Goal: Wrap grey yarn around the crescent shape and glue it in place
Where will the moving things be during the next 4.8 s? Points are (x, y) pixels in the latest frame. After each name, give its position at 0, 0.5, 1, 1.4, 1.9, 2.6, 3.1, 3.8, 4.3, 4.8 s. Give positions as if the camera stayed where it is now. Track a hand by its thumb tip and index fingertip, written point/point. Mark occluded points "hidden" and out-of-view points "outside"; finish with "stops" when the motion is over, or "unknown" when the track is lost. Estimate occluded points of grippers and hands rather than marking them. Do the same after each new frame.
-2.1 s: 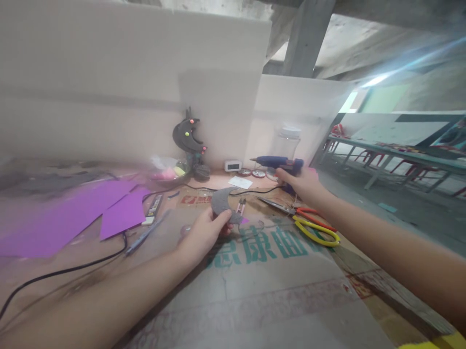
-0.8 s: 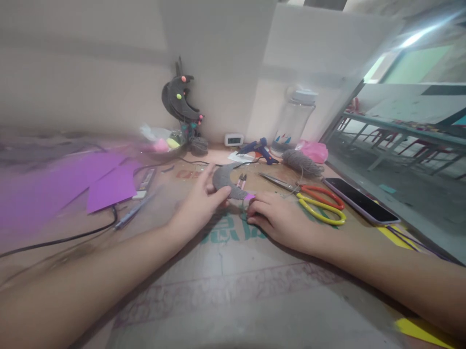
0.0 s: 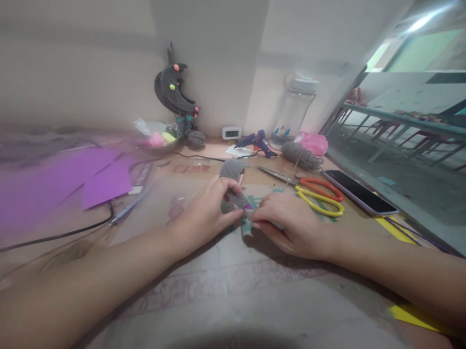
grey yarn-wrapped crescent: (231, 180) (223, 173) (224, 174) (233, 176) (227, 172) (230, 175) stops
left hand: (240, 209)/(238, 195) (241, 197)/(229, 182) (245, 200)/(232, 186) (240, 196)/(238, 193) (226, 184)/(231, 184) (243, 206)/(240, 196) (240, 204)/(238, 199) (243, 208)/(240, 203) (247, 211)/(241, 206) (245, 206)/(239, 203)
right hand: (257, 224)/(252, 226) (272, 198)/(269, 202) (263, 190)/(262, 193) (260, 191)/(256, 192) (254, 200)/(255, 208) (252, 207)/(251, 216) (253, 207)/(254, 216) (254, 204)/(246, 202) (255, 201)/(259, 206) (258, 192)/(253, 184)

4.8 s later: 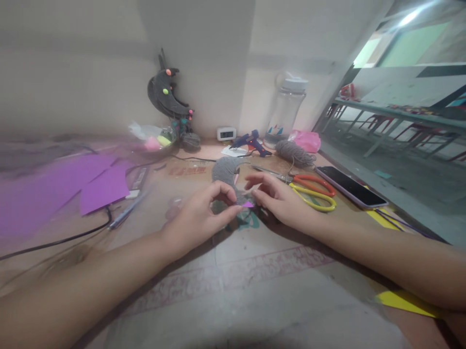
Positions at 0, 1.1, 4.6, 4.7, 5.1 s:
grey yarn-wrapped crescent: (225, 175) (206, 188) hidden (201, 171) (201, 174)
blue hot glue gun: (250, 141) (250, 141) (276, 202) (277, 202) (272, 203)
left hand: (239, 205)/(233, 203) (231, 186)/(234, 183) unknown
right hand: (252, 191)/(247, 184) (254, 217)/(252, 215) (263, 218)/(264, 209) (264, 218)/(266, 213) (259, 218)/(269, 214)

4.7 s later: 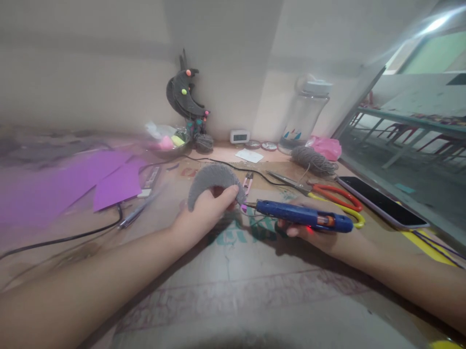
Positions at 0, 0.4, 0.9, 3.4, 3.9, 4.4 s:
blue hot glue gun: (302, 215) (297, 217) (297, 216) (266, 145) stops
right hand: (283, 231)/(284, 225) (278, 231)/(288, 226) (278, 229)/(289, 226) (266, 151)/(270, 152) (263, 198)/(262, 195) (252, 218)/(249, 223)

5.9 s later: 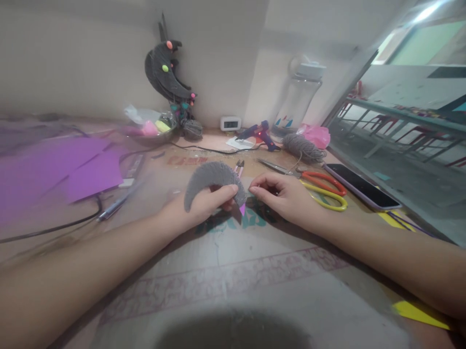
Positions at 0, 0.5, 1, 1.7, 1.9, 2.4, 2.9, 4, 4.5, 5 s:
grey yarn-wrapped crescent: (214, 173) (222, 174) (230, 172) (224, 173) (224, 172) (223, 173) (226, 174) stops
small pink thread snips: (239, 169) (239, 169) (239, 169) (239, 169) (243, 159) (253, 152) (276, 200) (257, 211) stops
left hand: (236, 185)/(229, 205) (244, 187)/(233, 208) (242, 183)/(235, 203) (238, 185)/(229, 206) (237, 185)/(230, 206) (238, 186)/(228, 206) (242, 190)/(232, 210) (243, 191)/(232, 212) (243, 192)/(233, 211) (240, 196)/(233, 207)
right hand: (250, 189)/(250, 193) (252, 187)/(253, 197) (249, 196)/(257, 205) (238, 176)/(229, 177) (233, 174)/(234, 171) (258, 157)/(251, 153) (274, 204)/(261, 190) (261, 212)/(257, 206) stops

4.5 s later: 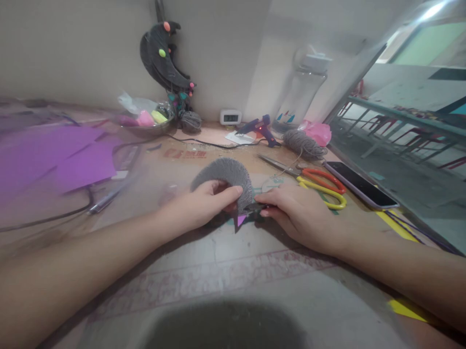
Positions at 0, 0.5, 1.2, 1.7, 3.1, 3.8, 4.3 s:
grey yarn-wrapped crescent: (229, 171) (228, 171) (228, 171) (229, 171) (230, 171) (227, 166) (224, 162)
small pink thread snips: (258, 207) (257, 209) (255, 208) (259, 205) (268, 163) (247, 167) (246, 167)
right hand: (262, 208)/(256, 203) (261, 210)/(257, 203) (258, 208)/(257, 203) (261, 207)/(258, 201) (274, 174)/(267, 161) (251, 162)/(249, 175) (256, 179)/(246, 186)

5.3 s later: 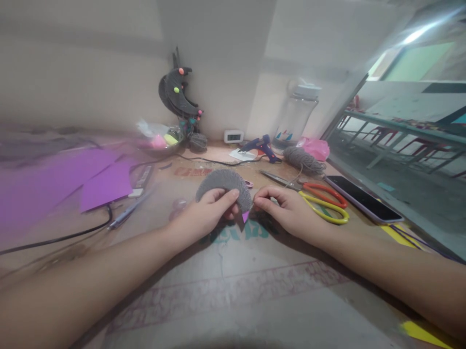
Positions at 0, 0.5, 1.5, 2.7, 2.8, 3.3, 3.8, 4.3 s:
small pink thread snips: (248, 184) hidden hidden hidden hidden (267, 201) (264, 204) (263, 205)
left hand: (241, 190)/(237, 210) (246, 197)/(237, 216) (247, 202)/(240, 217) (235, 194)/(227, 211) (237, 193)/(228, 213) (240, 199)/(228, 217) (242, 201)/(228, 219) (243, 203)/(227, 221)
right hand: (255, 200)/(256, 209) (257, 196)/(254, 204) (249, 203)/(254, 209) (233, 183)/(233, 183) (237, 177)/(235, 178) (272, 206)/(261, 199) (266, 208)/(258, 200) (266, 211)/(259, 202)

